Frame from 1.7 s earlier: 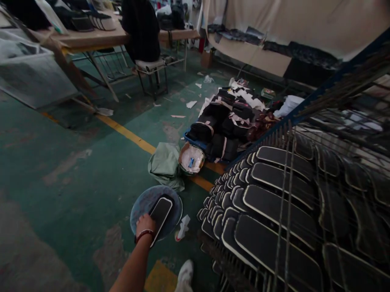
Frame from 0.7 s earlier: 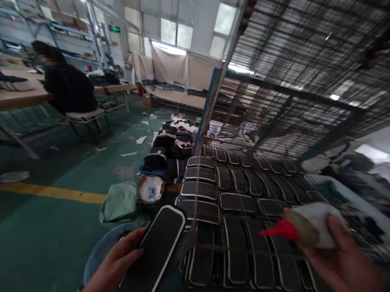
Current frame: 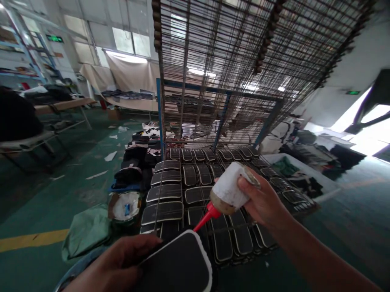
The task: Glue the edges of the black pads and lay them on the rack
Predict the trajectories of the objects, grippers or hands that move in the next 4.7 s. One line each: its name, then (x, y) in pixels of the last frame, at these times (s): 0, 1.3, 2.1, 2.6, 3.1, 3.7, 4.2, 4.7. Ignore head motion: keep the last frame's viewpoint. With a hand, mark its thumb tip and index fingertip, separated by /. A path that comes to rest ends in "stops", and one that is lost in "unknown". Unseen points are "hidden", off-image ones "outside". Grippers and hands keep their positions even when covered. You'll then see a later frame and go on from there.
black pad with white edge: (168, 274) (168, 251) (168, 235) (162, 236) (158, 233) (158, 223) (162, 216) (160, 221)
glue bottle with red nozzle: (229, 191) (243, 199) (236, 193) (223, 207) (216, 225) (228, 221) (229, 226) (228, 222)
left hand: (146, 276)/(167, 244) (152, 244)/(164, 223) (159, 233)/(160, 212) (159, 225)/(159, 207) (156, 214)/(156, 199) (144, 216)/(137, 209) (147, 219)/(144, 214) (145, 222)/(140, 215)
right hand: (238, 179)/(232, 172) (256, 189)/(247, 176) (247, 184)/(244, 183) (235, 197)/(231, 191) (228, 216)/(223, 201) (242, 215)/(238, 199) (243, 224)/(239, 206) (240, 219)/(236, 202)

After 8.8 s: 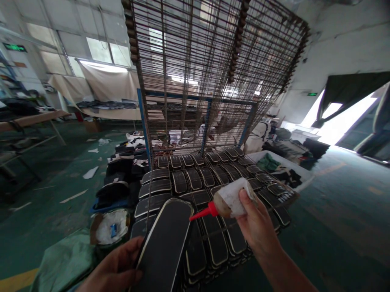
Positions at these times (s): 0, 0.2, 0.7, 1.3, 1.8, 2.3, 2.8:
black pad with white edge: hidden (162, 250) (156, 268) (151, 277) (148, 257) (172, 269) (166, 257)
glue bottle with red nozzle: (231, 200) (228, 205) (222, 226) (223, 261) (226, 260) (211, 208) (213, 212)
right hand: (242, 190)/(237, 186) (239, 196)/(234, 194) (234, 215)/(227, 206) (237, 253)/(226, 227) (238, 257)/(232, 230) (219, 201)/(219, 194) (216, 210)/(218, 194)

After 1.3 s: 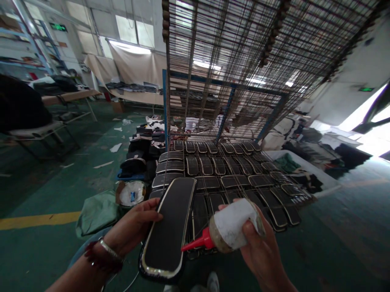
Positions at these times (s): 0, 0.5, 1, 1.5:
black pad with white edge: (170, 226) (167, 212) (186, 225) (182, 216)
glue bottle with red nozzle: (233, 226) (234, 227) (225, 186) (226, 189)
left hand: (166, 218)/(173, 201) (162, 212)/(163, 198) (182, 222)/(184, 206) (178, 214)/(181, 198)
right hand: (247, 221)/(238, 203) (247, 226)/(243, 207) (234, 180)/(233, 176) (231, 187)/(233, 175)

